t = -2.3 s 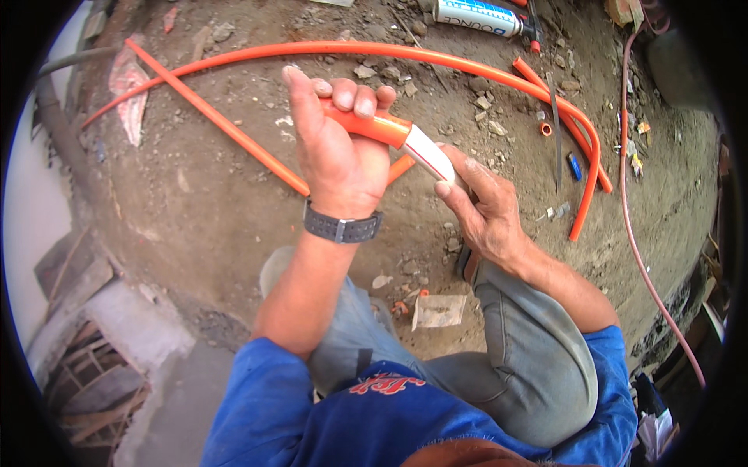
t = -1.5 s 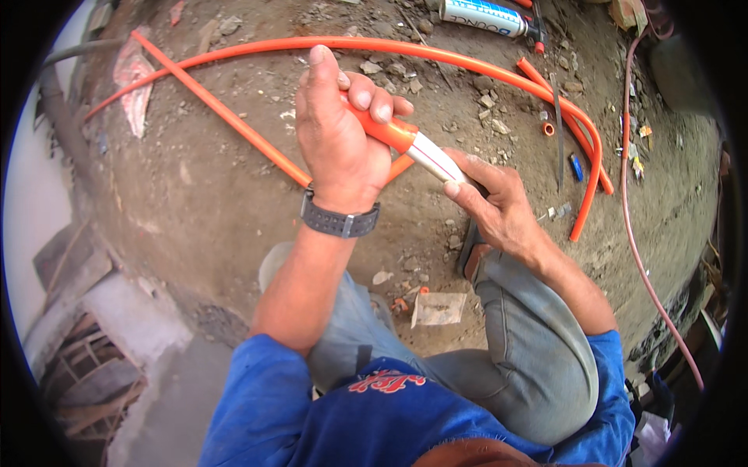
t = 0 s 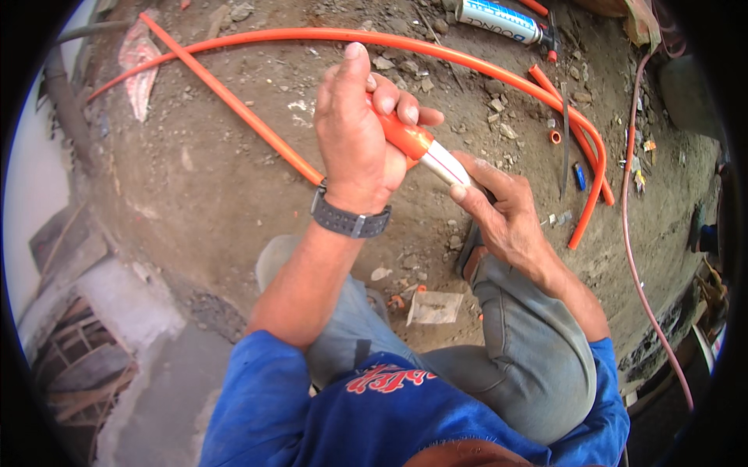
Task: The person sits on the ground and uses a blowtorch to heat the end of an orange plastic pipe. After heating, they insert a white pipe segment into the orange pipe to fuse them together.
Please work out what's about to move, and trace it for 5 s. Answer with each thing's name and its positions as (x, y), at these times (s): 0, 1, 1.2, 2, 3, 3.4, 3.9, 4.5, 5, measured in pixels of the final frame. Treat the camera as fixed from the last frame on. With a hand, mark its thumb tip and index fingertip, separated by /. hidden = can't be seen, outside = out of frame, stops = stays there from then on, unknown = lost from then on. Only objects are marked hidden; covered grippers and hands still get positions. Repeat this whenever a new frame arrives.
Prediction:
short orange pipe piece: (395, 130) (335, 183) (327, 187) (317, 199) (314, 202) (366, 204) (390, 237) (399, 235) (409, 246)
white pipe segment with red stripe: (466, 184) (447, 160) (438, 162) (426, 174) (424, 180) (464, 119) (469, 179) (476, 200) (486, 212)
left hand: (346, 48)/(366, 83) (268, 164)/(302, 174) (265, 172)/(294, 183) (259, 185)/(280, 197) (255, 187)/(275, 199) (344, 196)/(367, 200) (407, 255)/(389, 241) (399, 250)/(394, 240) (407, 258)/(402, 249)
right hand: (455, 190)/(451, 157) (391, 174)/(414, 162) (386, 173)/(404, 166) (384, 187)/(392, 180) (381, 189)/(388, 182) (419, 146)/(425, 144) (436, 211)/(438, 206) (442, 230)/(443, 220) (450, 247)/(453, 233)

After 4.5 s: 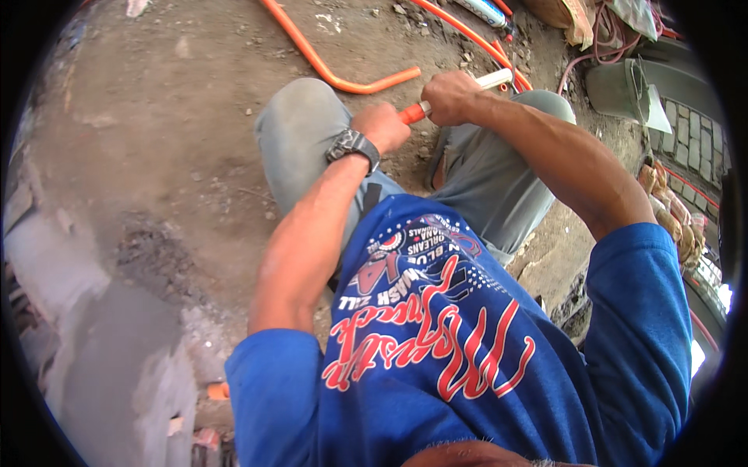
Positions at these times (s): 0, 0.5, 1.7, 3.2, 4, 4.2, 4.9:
short orange pipe piece: (400, 119) (410, 126) (410, 124) (371, 98) (356, 75) (392, 58) (397, 52)
white pipe segment with red stripe: (467, 91) (475, 97) (474, 93) (436, 57) (444, 6) (507, 14) outside
left hand: (401, 129)/(391, 127) (408, 134)/(400, 132) (409, 131)/(402, 130) (387, 98)/(374, 100) (388, 65)/(364, 72) (419, 51)/(399, 51) (428, 53)/(411, 40)
right hand: (441, 110)/(438, 107) (447, 121)/(445, 117) (443, 119)/(444, 114) (402, 89)/(407, 84) outside/(427, 5) outside/(471, 3) outside/(481, 1)

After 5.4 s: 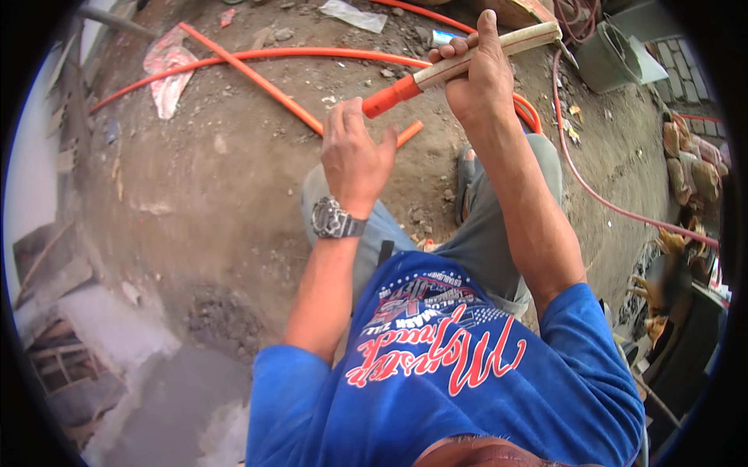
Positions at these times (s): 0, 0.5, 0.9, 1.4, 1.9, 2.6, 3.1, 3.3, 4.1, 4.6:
short orange pipe piece: (386, 99) (430, 65) (426, 53) (423, 101) (396, 98) (406, 107) (403, 114) (407, 114) (414, 118) (403, 108)
white pipe segment with red stripe: (486, 54) (515, 20) (521, 12) (494, 46) (457, 57) (456, 64) (447, 58) (447, 55) (443, 54) (451, 57)
left hand: (392, 126)/(361, 95) (428, 79)/(417, 60) (451, 59)/(422, 59) (450, 110)/(430, 110) (411, 96)/(395, 94) (416, 112)/(399, 106) (422, 114)/(403, 122) (428, 119)/(409, 123) (436, 124)/(424, 125) (415, 112)/(398, 108)
right hand: (492, 14)/(475, 40) outside/(517, 6) outside/(510, 5) (487, 21)/(489, 51) (451, 28)/(448, 49) (444, 38)/(444, 56) (432, 37)/(443, 60) (435, 32)/(442, 54) (437, 25)/(441, 51) (444, 30)/(441, 51)

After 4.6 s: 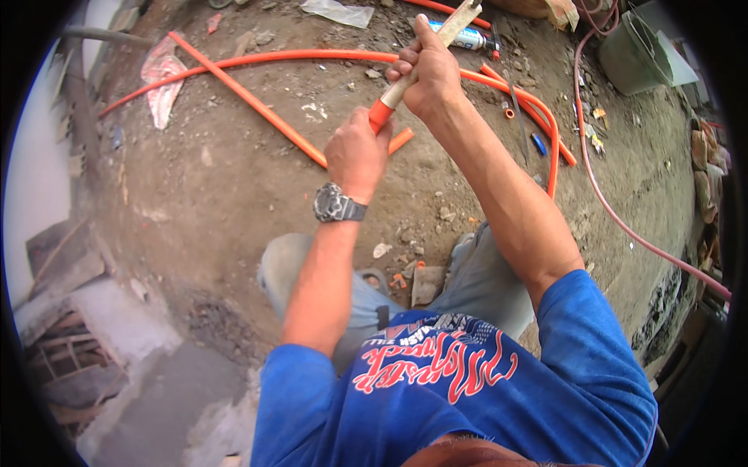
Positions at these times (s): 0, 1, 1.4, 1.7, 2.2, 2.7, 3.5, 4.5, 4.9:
short orange pipe piece: (375, 119) (370, 127) (368, 121) (378, 120) (372, 115) (381, 135) (377, 145) (373, 127) (371, 128)
white pipe segment with red stripe: (430, 51) (399, 49) (413, 51) (412, 48) (424, 49) (401, 54) (385, 60) (425, 50) (418, 56)
left hand: (390, 124)/(370, 119) (401, 127)/(384, 128) (394, 121)/(371, 115) (404, 118)/(381, 120) (392, 121)/(371, 109) (407, 144)/(403, 148) (399, 142)/(395, 146) (389, 131)/(377, 120) (389, 130)/(374, 120)
right hand: (419, 18)/(417, 45) (382, 18)/(394, 47) (395, 18)/(400, 44) (394, 17)/(400, 43) (413, 18)/(413, 42) (394, 4)/(402, 38) (364, 19)/(381, 49) (407, 23)/(407, 42) (404, 27)/(403, 49)

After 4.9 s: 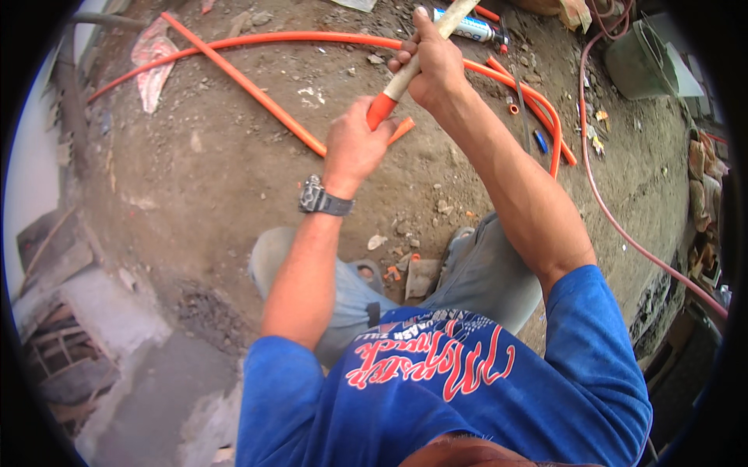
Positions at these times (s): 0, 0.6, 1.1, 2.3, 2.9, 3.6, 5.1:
short orange pipe piece: (375, 116) (309, 115) (327, 121) (358, 120) (364, 137) (372, 166) (366, 156)
white pipe segment with red stripe: (430, 44) (389, 77) (414, 154) (442, 139) (440, 106) (442, 165) (435, 112)
left hand: (395, 119)/(378, 108) (328, 117)/(318, 99) (323, 117)/(322, 109) (356, 121)/(348, 115) (381, 146)/(369, 143) (369, 172)/(367, 168) (385, 175)/(366, 176)
right hand: (417, 12)/(414, 35) (352, 148)/(365, 125) (364, 137)/(381, 161) (396, 156)/(410, 150) (401, 127)/(403, 125) (409, 173)/(411, 173) (404, 140)/(407, 136)

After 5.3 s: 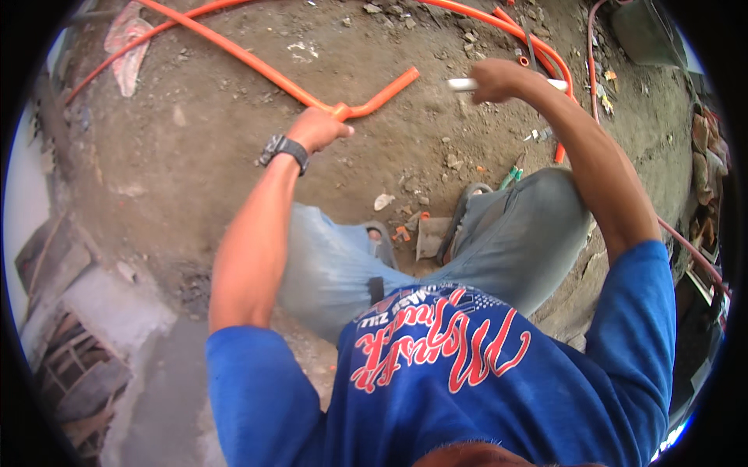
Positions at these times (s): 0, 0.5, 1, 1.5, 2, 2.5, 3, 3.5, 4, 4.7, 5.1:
short orange pipe piece: (334, 117) (383, 84) (423, 117) (428, 84) (420, 93) (408, 123) (421, 138) (421, 136) (395, 109) (372, 122) (363, 91)
white pipe segment with red stripe: (508, 84) (544, 139) (553, 164) (538, 93) (512, 83) (494, 105) (475, 145) (499, 112) (438, 124) (446, 82) (449, 81)
left hand: (351, 131)/(336, 131) (403, 99)/(395, 68) (441, 143)/(442, 107) (447, 96)/(433, 78) (440, 99)/(419, 95) (427, 130)/(408, 125) (418, 139)/(415, 135) (439, 148)/(420, 144) (401, 107)/(394, 97) (379, 116)/(370, 111) (372, 91)/(361, 90)
right hand: (475, 101)/(481, 97) (506, 133)/(519, 130) (528, 160)/(540, 156) (482, 95)/(492, 84) (472, 97)/(475, 91) (457, 119)/(457, 117) (448, 159)/(457, 153) (452, 134)/(455, 128) (418, 135)/(427, 133) (406, 117)/(405, 110) (389, 100)/(400, 93)

